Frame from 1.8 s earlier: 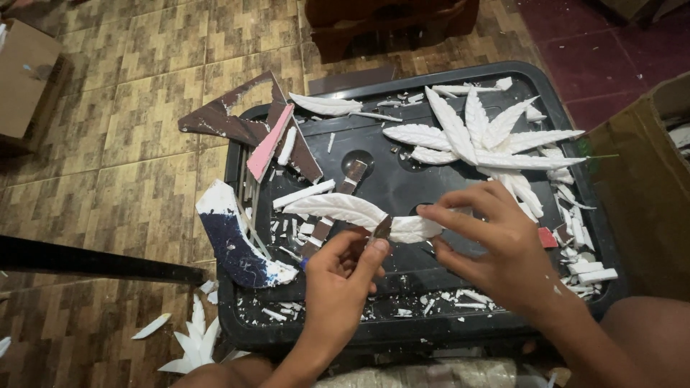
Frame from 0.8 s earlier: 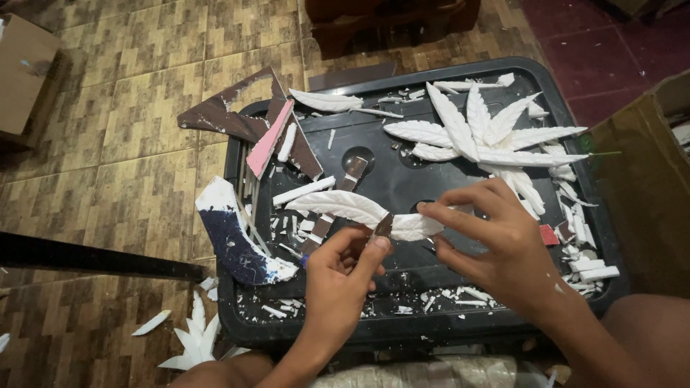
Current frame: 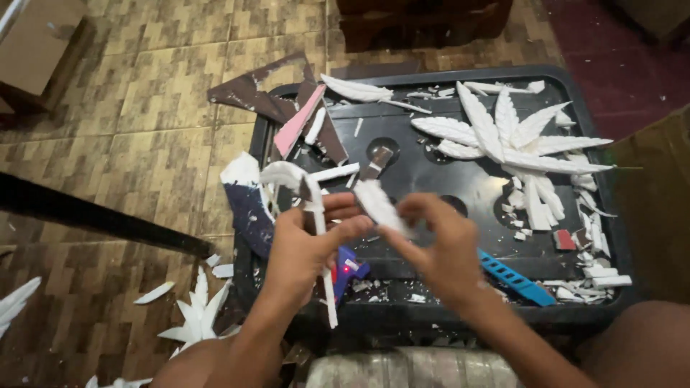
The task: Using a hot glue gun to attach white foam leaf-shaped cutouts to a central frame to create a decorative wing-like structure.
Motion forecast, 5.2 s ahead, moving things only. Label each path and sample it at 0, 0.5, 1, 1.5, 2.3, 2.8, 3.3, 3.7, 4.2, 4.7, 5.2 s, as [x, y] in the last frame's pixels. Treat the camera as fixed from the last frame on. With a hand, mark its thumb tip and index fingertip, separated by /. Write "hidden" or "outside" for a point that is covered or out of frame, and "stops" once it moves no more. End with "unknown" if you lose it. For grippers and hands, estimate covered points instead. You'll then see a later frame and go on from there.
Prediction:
brown striped foam stem with curved white leaf: [308, 192] [216, 200] [270, 211] [276, 229] [283, 235] stops
white foam leaf with brown backing: [379, 207] [284, 216] [297, 248] [290, 246] [297, 253] [330, 288] [380, 308] [390, 318] [394, 323] stops
blue hot glue gun: [346, 267] [332, 268] [364, 282] [383, 295] [405, 308] [409, 361] [443, 359] stops
left hand: [366, 224]/[348, 205] [276, 219]/[274, 205] [286, 247]/[279, 245] [282, 257]/[271, 251] [293, 275]/[281, 257] [312, 300]/[341, 271] [367, 283]/[374, 291] [377, 290]/[383, 298] [381, 295]/[387, 302] stops
right hand: [384, 232]/[399, 207] [328, 287]/[366, 265] [359, 295]/[375, 270] [376, 309]/[395, 279] [417, 297]/[394, 296] [432, 362]/[411, 324] [482, 345]/[446, 334] [485, 341]/[449, 341] [481, 338]/[442, 341] [483, 337]/[443, 334] [477, 338]/[438, 338]

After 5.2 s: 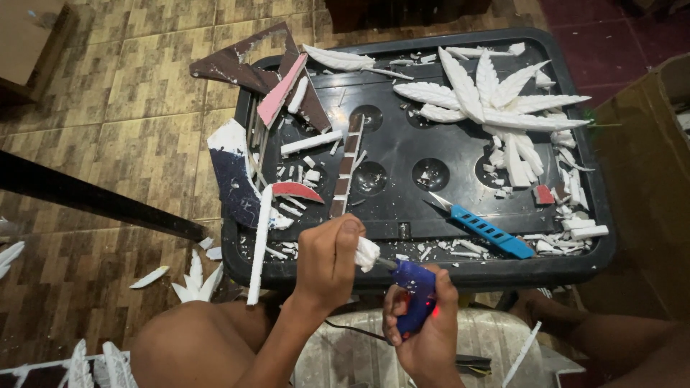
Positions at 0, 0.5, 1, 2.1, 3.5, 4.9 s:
right hand: [450, 271]/[414, 275] [443, 275]/[413, 275] [446, 276]/[415, 281] [446, 277]/[414, 278] [441, 280]/[410, 284] [439, 284]/[411, 284]

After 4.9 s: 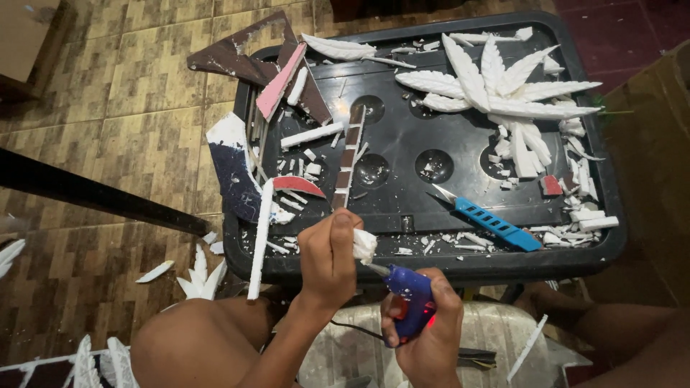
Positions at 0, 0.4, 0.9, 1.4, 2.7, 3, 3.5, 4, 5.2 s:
white foam leaf with brown backing: [363, 246] [359, 246] [366, 251] [368, 251] [363, 254] [297, 243] [117, 237] [150, 214] [211, 224]
blue hot glue gun: [412, 294] [423, 294] [418, 291] [416, 293] [428, 288] [407, 257] [258, 202] [292, 201] [280, 219]
left hand: [344, 218]/[362, 237] [342, 217]/[362, 234] [351, 220]/[369, 243] [354, 220]/[370, 242] [354, 223]/[370, 247] [288, 223]/[311, 237] [75, 205]/[135, 227] [121, 197]/[178, 223] [183, 208]/[211, 243]
right hand: [441, 281]/[413, 281] [454, 282]/[426, 280] [447, 280]/[416, 280] [448, 283]/[418, 281] [459, 276]/[431, 277] [428, 248]/[409, 240] [243, 195]/[261, 200] [288, 199]/[302, 196] [284, 222]/[295, 217]

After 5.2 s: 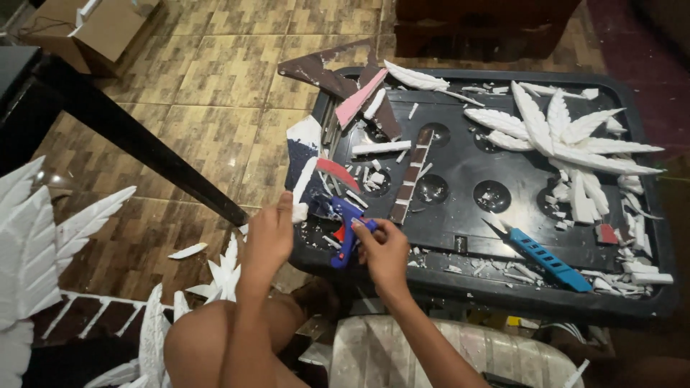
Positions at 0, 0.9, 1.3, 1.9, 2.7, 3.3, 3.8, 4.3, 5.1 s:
brown striped foam stem with curved white leaf: [312, 167] [459, 182] [538, 174] [554, 212] [571, 220] [563, 229] [562, 233] [602, 223] [544, 214]
white foam leaf with brown backing: [299, 212] [393, 248] [441, 237] [503, 243] [507, 244] [525, 247] [515, 250] [515, 255] [545, 272]
left hand: [283, 193]/[291, 230] [381, 217]/[402, 263] [428, 217]/[436, 239] [511, 266]/[494, 239] [507, 258]/[503, 236] [513, 267]/[520, 236] [506, 250]/[507, 247] [526, 276]/[520, 245] [566, 299]/[529, 283]
right hand: [356, 225]/[363, 223] [435, 220]/[420, 201] [522, 225]/[502, 202] [549, 270]/[528, 252] [574, 273]/[554, 251] [565, 285]/[553, 263] [563, 286]/[555, 263] [593, 266]/[562, 258] [542, 283]/[533, 259]

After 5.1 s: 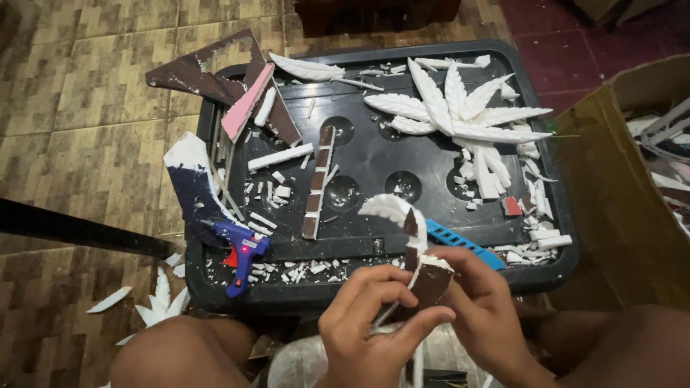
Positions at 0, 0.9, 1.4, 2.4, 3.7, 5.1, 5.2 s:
brown striped foam stem with curved white leaf: [412, 226] [392, 247] [416, 261] [429, 267] [429, 279] [431, 294] [432, 295]
white foam leaf with brown backing: [424, 289] [453, 289] [483, 286] [485, 292] [484, 300] [487, 312] [488, 312]
left hand: [447, 314]/[408, 306] [405, 279]/[411, 275] [420, 298]/[414, 287] [432, 306]/[425, 298] [430, 310]/[426, 307] [431, 326]/[415, 320] [434, 327]/[420, 320]
right hand: [439, 283]/[428, 259] [471, 299]/[443, 271] [496, 302]/[473, 289] [486, 312]/[498, 285] [493, 311]/[498, 292] [497, 323]/[499, 301] [498, 323]/[498, 301]

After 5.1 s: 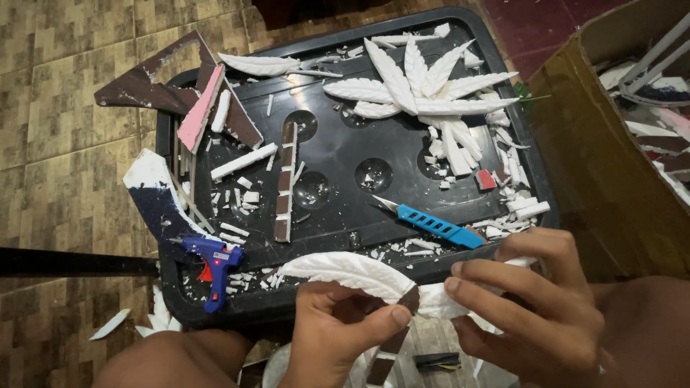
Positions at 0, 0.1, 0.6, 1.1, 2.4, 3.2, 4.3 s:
brown striped foam stem with curved white leaf: [394, 286] [394, 287] [394, 287] [394, 285] [399, 280] [399, 277] [372, 254]
white foam leaf with brown backing: [442, 301] [442, 301] [442, 299] [442, 295] [444, 290] [445, 289] [445, 235]
left hand: [395, 319]/[380, 314] [396, 320]/[384, 314] [398, 322]/[389, 313] [400, 318]/[391, 303] [404, 312]/[397, 292] [405, 309]/[399, 287] [380, 277]/[378, 261]
right hand: [455, 310]/[449, 289] [456, 309]/[448, 289] [452, 311]/[450, 288] [449, 305]/[448, 282] [460, 296]/[446, 277] [458, 297]/[448, 276] [416, 267]/[420, 238]

